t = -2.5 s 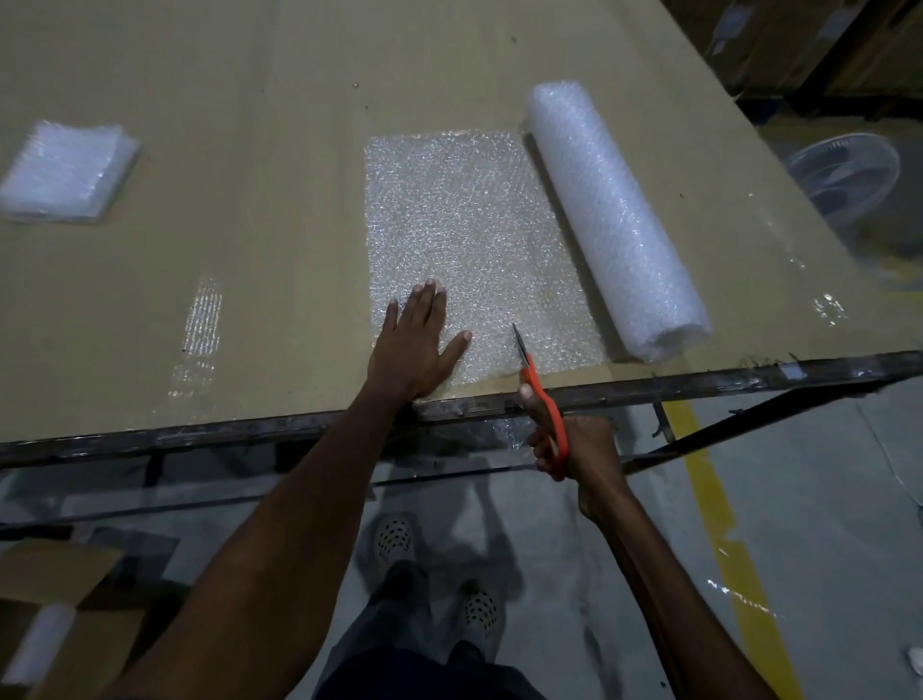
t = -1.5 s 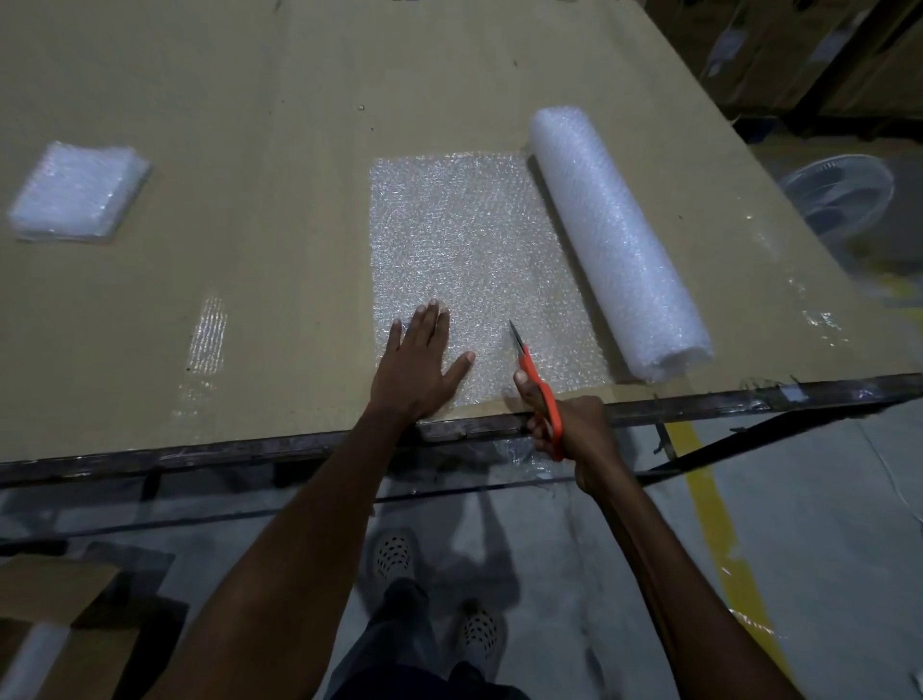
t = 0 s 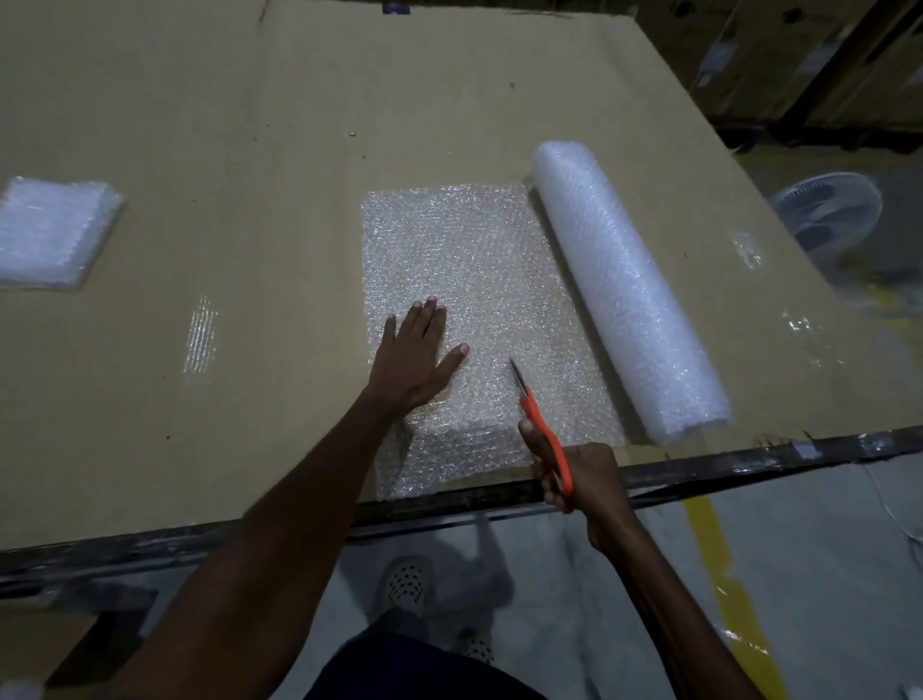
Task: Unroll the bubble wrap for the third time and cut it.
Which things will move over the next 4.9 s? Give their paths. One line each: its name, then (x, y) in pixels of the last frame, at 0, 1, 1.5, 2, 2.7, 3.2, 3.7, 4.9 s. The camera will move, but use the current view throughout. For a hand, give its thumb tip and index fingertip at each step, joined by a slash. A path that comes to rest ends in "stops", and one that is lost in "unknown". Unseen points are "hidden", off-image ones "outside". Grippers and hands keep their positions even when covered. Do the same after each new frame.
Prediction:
orange-handled scissors: (542, 424) (535, 408) (522, 380) (515, 371) (515, 343) (518, 348) (516, 342) (503, 314)
left hand: (462, 346)/(439, 308) (458, 321)/(433, 282) (458, 322)/(431, 282) (457, 320)/(430, 281) (457, 323)/(432, 284) (455, 305)/(435, 278) (451, 289)/(433, 256) (449, 290)/(431, 256)
right hand: (520, 425)/(535, 464) (514, 404)/(528, 450) (505, 380)/(518, 422) (497, 373)/(508, 413) (499, 341)/(503, 382) (502, 345)/(509, 384) (498, 340)/(508, 380) (485, 310)/(493, 354)

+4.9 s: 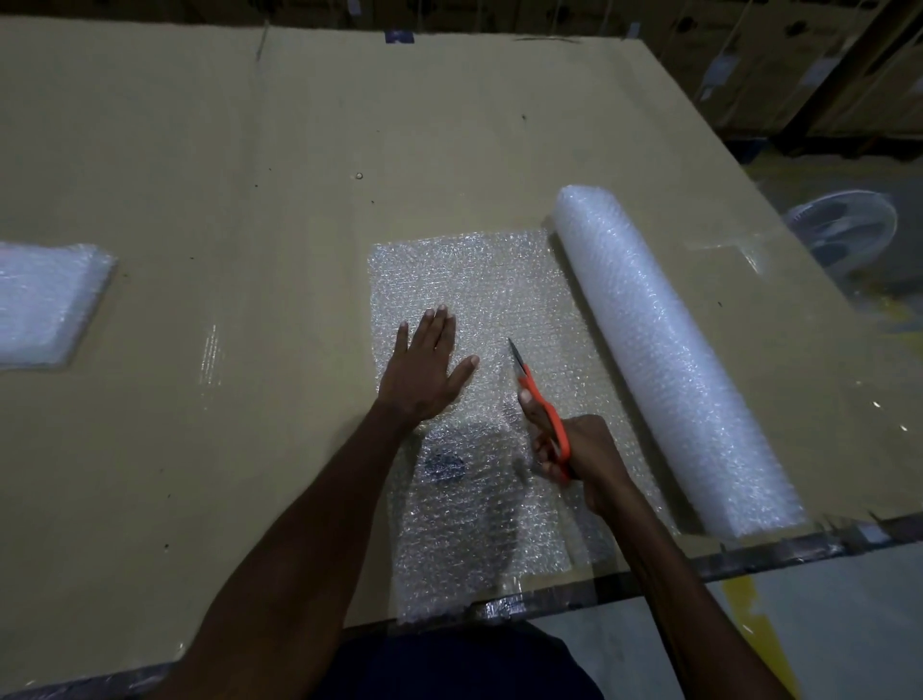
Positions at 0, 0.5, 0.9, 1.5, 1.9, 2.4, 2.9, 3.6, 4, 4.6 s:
orange-handled scissors: (539, 398) (534, 389) (532, 376) (526, 357) (519, 347) (516, 341) (512, 334) (508, 317) (504, 307) (501, 298)
left hand: (472, 357)/(449, 315) (471, 358)/(447, 317) (472, 359)/(447, 316) (462, 321)/(438, 282) (460, 320)/(437, 282) (460, 322)/(437, 282) (461, 320)/(437, 282) (459, 320)/(436, 281) (459, 322)/(436, 283) (456, 291)/(434, 275)
right hand: (520, 396)/(529, 441) (513, 386)/(527, 429) (510, 371)/(521, 415) (507, 352)/(514, 397) (501, 346)/(511, 391) (499, 340)/(512, 384) (494, 329)/(502, 373) (490, 313)/(503, 354) (487, 301)/(497, 344) (486, 292)/(492, 335)

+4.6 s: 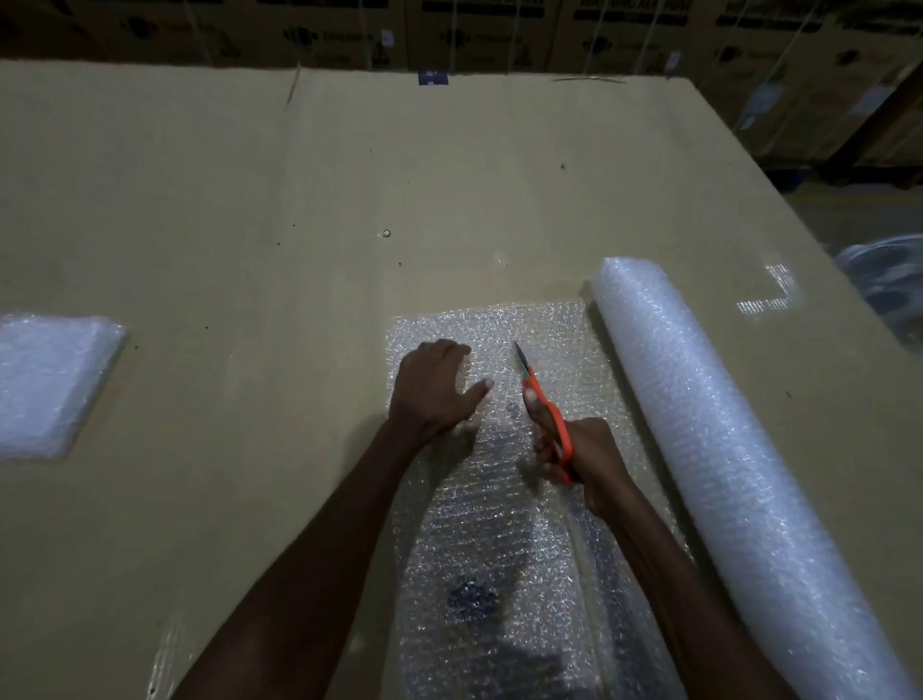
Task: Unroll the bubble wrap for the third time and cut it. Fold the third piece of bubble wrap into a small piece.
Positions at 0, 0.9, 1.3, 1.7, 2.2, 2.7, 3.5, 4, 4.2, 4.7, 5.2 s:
orange-handled scissors: (542, 400) (537, 383) (533, 374) (529, 370) (527, 357) (525, 355) (526, 340) (551, 390) (553, 401) (549, 417) (555, 428)
bubble wrap piece: (479, 508) (479, 508) (479, 508) (479, 508) (479, 508) (479, 508) (479, 508) (471, 492) (474, 497) (460, 495) (432, 484)
left hand: (489, 378)/(464, 352) (481, 363)/(461, 322) (479, 365)/(460, 323) (479, 364)/(460, 322) (479, 367)/(460, 324) (479, 365)/(459, 325) (479, 367)/(461, 326) (452, 356)/(445, 323) (465, 414)/(456, 380) (477, 505)/(442, 436) (436, 566)/(409, 497)
right hand: (526, 396)/(530, 440) (520, 378)/(526, 420) (516, 367)/(522, 415) (513, 362)/(517, 408) (509, 349)/(516, 390) (506, 345)/(515, 388) (503, 337)/(518, 379) (551, 422)/(581, 458) (555, 434)/(573, 449) (568, 490)/(570, 493) (464, 545)/(474, 510)

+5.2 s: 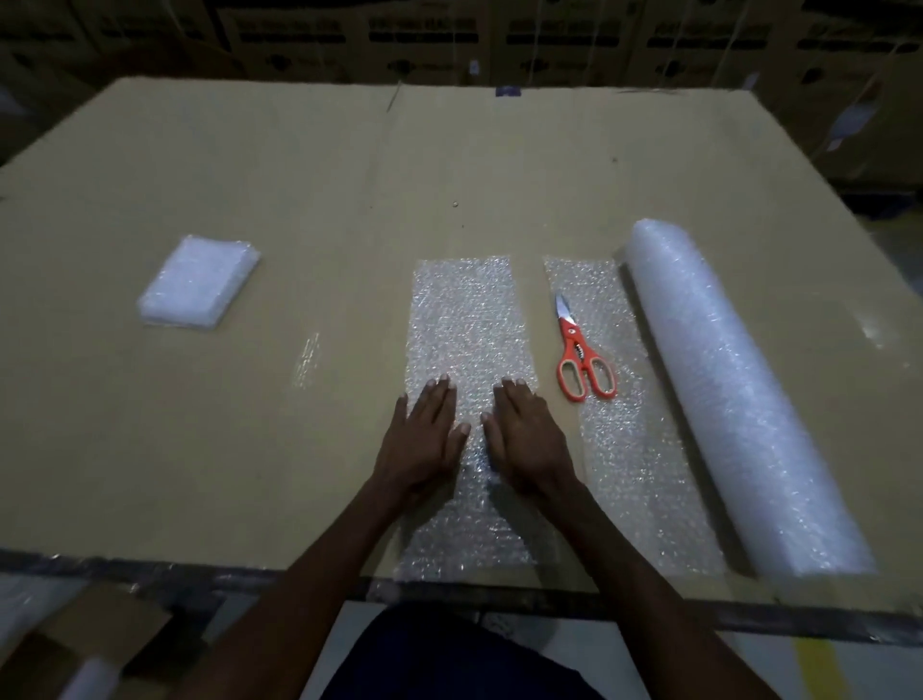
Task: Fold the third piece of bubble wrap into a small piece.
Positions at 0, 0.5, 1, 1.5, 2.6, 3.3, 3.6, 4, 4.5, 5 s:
bubble wrap piece: (470, 401) (437, 397) (353, 376) (327, 391) (317, 383) (367, 315) (376, 313) (374, 317) (362, 308) (359, 311)
left hand: (465, 424)/(450, 386) (423, 436)/(417, 394) (336, 414)/(342, 373) (295, 498)/(302, 469) (292, 383)/(288, 362) (348, 313)/(333, 279) (354, 325)/(348, 296) (358, 329)/(349, 304) (346, 311)/(339, 293) (343, 378)/(343, 356)
right hand: (489, 417)/(501, 402) (440, 436)/(467, 401) (351, 415)/(389, 377) (359, 450)/(368, 443) (399, 380)/(405, 365) (417, 276)/(416, 268) (419, 266)/(430, 252) (370, 302)/(395, 282) (369, 288)/(395, 261) (378, 368)/(389, 353)

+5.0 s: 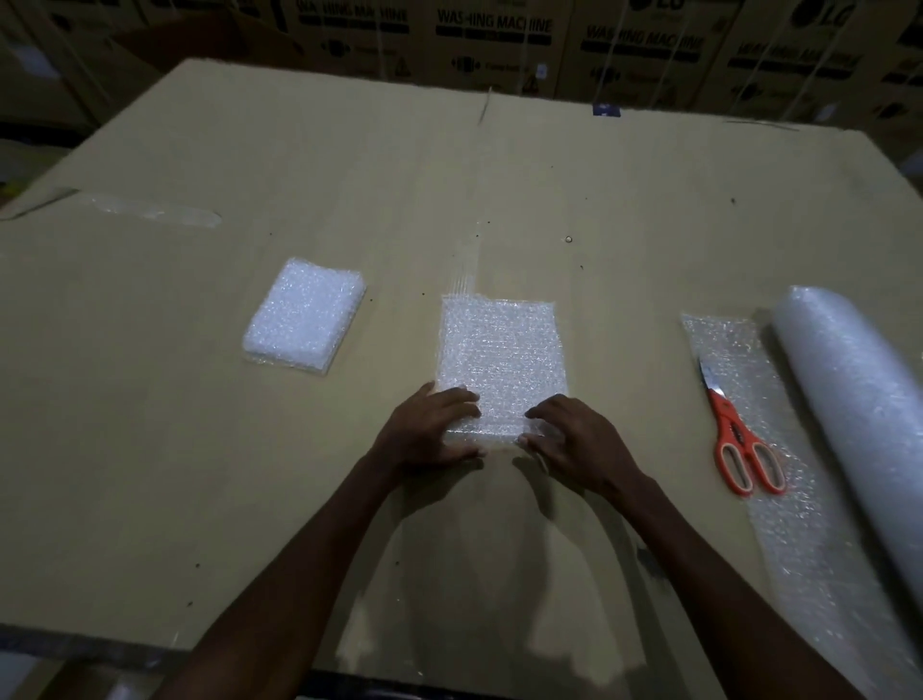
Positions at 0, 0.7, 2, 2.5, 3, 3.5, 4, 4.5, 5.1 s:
bubble wrap piece: (500, 369) (504, 395) (505, 361) (519, 382) (513, 388) (512, 378) (436, 330) (292, 289) (298, 300)
left hand: (483, 447)/(472, 415) (478, 429)/(481, 425) (479, 364)/(467, 339) (499, 393)/(490, 359) (502, 402)/(484, 376) (491, 388)/(451, 353) (401, 328)/(392, 325) (273, 284)/(268, 283) (279, 289)/(268, 272)
right hand: (524, 439)/(530, 419) (551, 441)/(542, 428) (498, 387)/(518, 375) (529, 390)/(525, 351) (546, 370)/(559, 376) (528, 369)/(526, 348) (462, 325)/(472, 298) (329, 294)/(346, 289) (326, 300)/(357, 296)

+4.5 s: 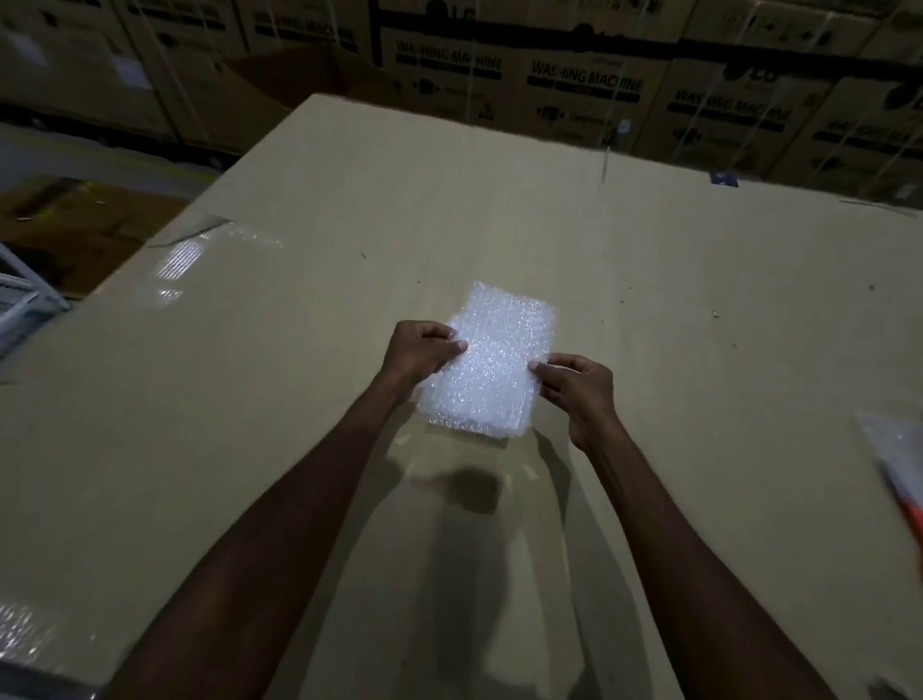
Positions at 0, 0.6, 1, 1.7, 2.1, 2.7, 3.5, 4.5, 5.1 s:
bubble wrap piece: (490, 358) (473, 363) (475, 359) (473, 366) (479, 366) (479, 366) (476, 364) (533, 365) (524, 369)
stack of folded bubble wrap: (480, 378) (480, 378) (480, 378) (480, 378) (480, 378) (480, 378) (474, 372) (532, 373) (521, 379)
left hand: (463, 349)/(453, 345) (449, 347)/(434, 327) (458, 348)/(461, 331) (453, 374)/(453, 354) (471, 369)/(469, 339) (559, 449)/(533, 402) (455, 388)/(440, 360) (515, 381)/(507, 338) (506, 379)/(471, 342)
right hand: (529, 368)/(543, 363) (505, 366)/(530, 362) (472, 366)/(490, 341) (466, 383)/(485, 351) (492, 377)/(510, 343) (596, 444)/(609, 405) (497, 366)/(506, 382) (552, 385)/(560, 352) (550, 387)/(563, 375)

